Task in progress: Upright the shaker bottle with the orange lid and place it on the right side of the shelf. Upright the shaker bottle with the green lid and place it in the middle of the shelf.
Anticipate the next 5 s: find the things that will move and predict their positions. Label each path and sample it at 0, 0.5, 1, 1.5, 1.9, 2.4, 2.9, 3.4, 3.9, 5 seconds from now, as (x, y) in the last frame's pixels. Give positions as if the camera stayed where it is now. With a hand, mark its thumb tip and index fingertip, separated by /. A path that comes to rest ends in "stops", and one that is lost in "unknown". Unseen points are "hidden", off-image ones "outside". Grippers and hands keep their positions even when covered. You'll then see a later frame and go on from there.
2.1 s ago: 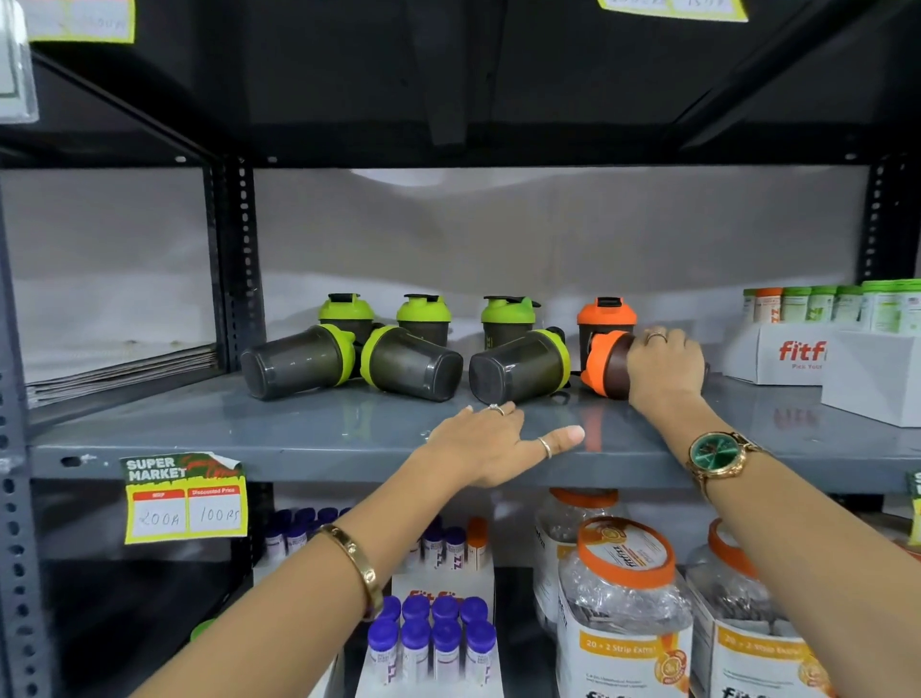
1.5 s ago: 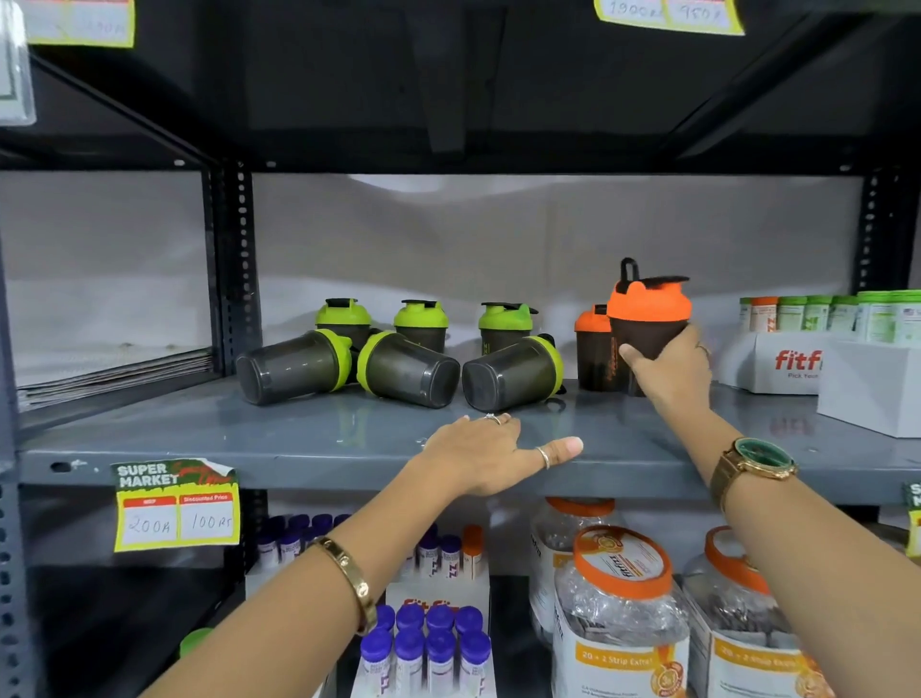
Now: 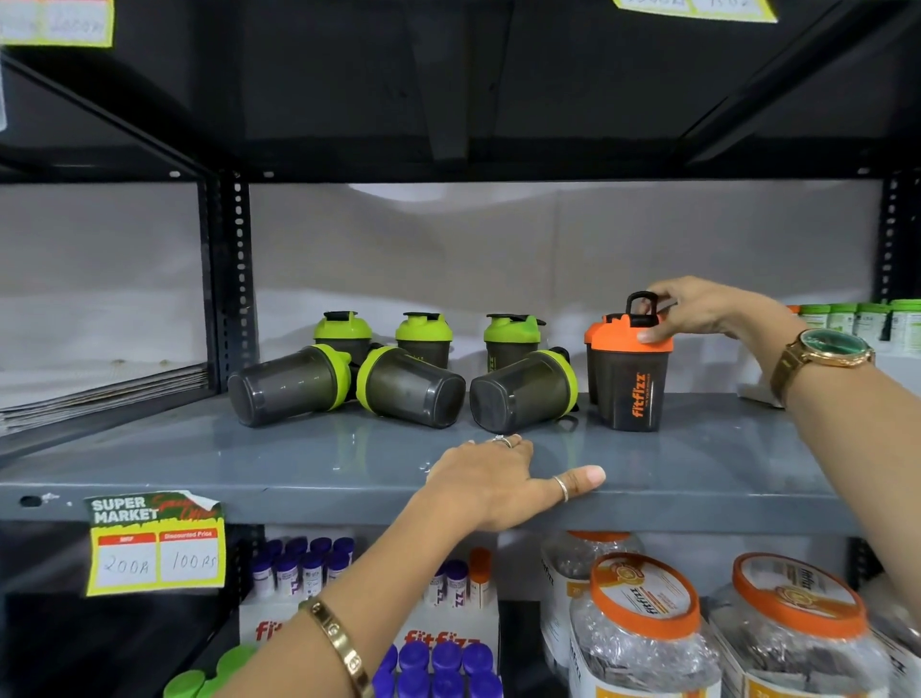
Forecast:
left hand: (599, 474)/(531, 448) (597, 507)/(516, 470) (480, 517)/(431, 445) (484, 519)/(425, 452) (481, 508)/(417, 472) (482, 510)/(417, 480) (487, 512)/(423, 469) (484, 513)/(419, 476) (482, 516)/(423, 463) (402, 523)/(339, 482)
right hand: (644, 342)/(641, 320) (611, 305)/(606, 298) (506, 364)/(542, 373) (513, 385)/(546, 314) (508, 315)/(555, 296) (495, 330)/(534, 314) (533, 297)/(539, 288) (505, 340)/(536, 314) (556, 339)/(531, 316) (493, 307)/(479, 295)

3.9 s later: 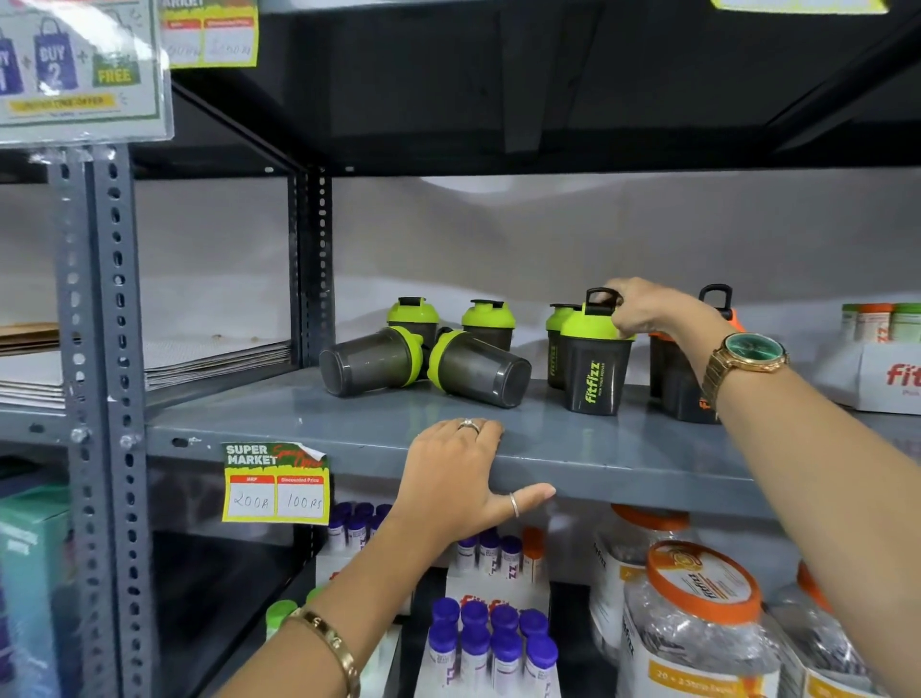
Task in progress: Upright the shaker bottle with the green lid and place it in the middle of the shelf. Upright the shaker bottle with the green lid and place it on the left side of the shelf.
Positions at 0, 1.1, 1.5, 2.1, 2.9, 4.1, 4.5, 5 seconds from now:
shaker bottle with green lid: (479, 368) (479, 368) (477, 370) (474, 333) (475, 355) (475, 352) (464, 351) (433, 340)
left hand: (555, 484)/(495, 437) (481, 485)/(421, 448) (441, 476)/(389, 433) (439, 478)/(390, 433) (439, 484)/(392, 426) (438, 484)/(396, 420) (403, 478)/(375, 405) (339, 476)/(312, 409)
right hand: (624, 329)/(598, 306) (565, 296)/(551, 284) (455, 351)/(486, 344) (457, 357)/(501, 326) (438, 301)/(501, 278) (478, 325)/(492, 283) (453, 274)/(450, 266) (351, 323)/(403, 331)

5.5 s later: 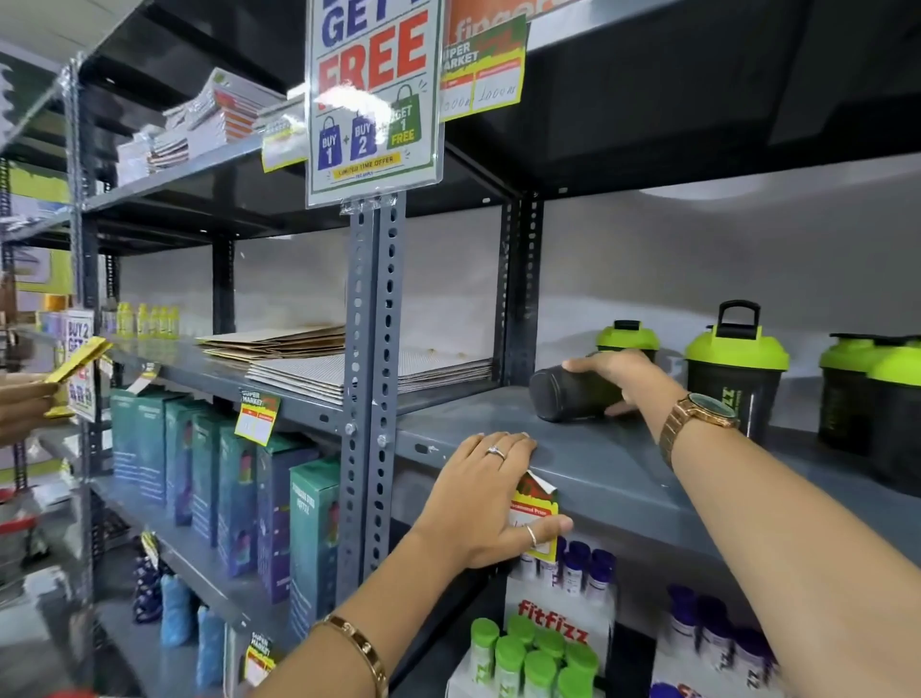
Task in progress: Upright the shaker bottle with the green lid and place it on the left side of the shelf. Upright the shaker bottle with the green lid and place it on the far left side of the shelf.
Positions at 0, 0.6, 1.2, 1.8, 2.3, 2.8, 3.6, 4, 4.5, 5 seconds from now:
shaker bottle with green lid: (734, 383) (734, 383) (734, 383) (734, 383) (734, 383) (734, 383) (734, 383) (734, 383) (753, 399) (743, 387)
shaker bottle with green lid: (578, 390) (594, 370) stops
left hand: (572, 514)/(537, 437) (577, 514)/(538, 439) (578, 512)/(535, 435) (584, 514)/(536, 437) (584, 513)/(537, 437) (583, 513)/(537, 436) (581, 513)/(534, 439) (580, 515)/(532, 437) (586, 445)/(540, 404) (615, 412)/(554, 365)
right hand: (560, 367)/(595, 369) (586, 406)/(617, 304) (558, 318)/(624, 296) (606, 340)/(610, 331) (549, 313)/(601, 284) (582, 338)/(596, 300) (568, 341)/(603, 306) (584, 310)/(621, 286) (720, 336)/(746, 312) (692, 402)/(809, 368)

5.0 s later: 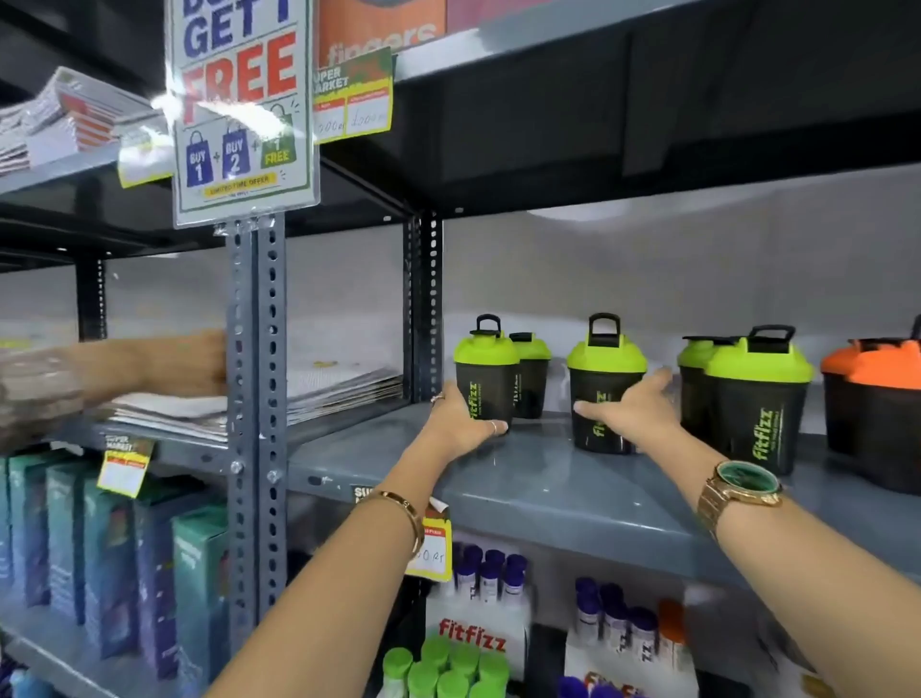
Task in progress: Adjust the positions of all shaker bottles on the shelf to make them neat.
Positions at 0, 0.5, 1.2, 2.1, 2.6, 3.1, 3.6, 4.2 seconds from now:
shaker bottle with green lid: (755, 404) (755, 404) (755, 404) (755, 404) (746, 404) stops
left hand: (508, 423)/(453, 381) (511, 415)/(474, 404) (523, 410)/(466, 391) (680, 436)/(635, 355) (769, 450)/(693, 402) (759, 451)/(705, 416) stops
right hand: (574, 406)/(665, 368) (572, 420)/(634, 396) (582, 444)/(634, 424) (839, 441)/(851, 397) (891, 456)/outside (850, 446)/(892, 432) (851, 443)/(897, 432) (860, 444)/(906, 436)

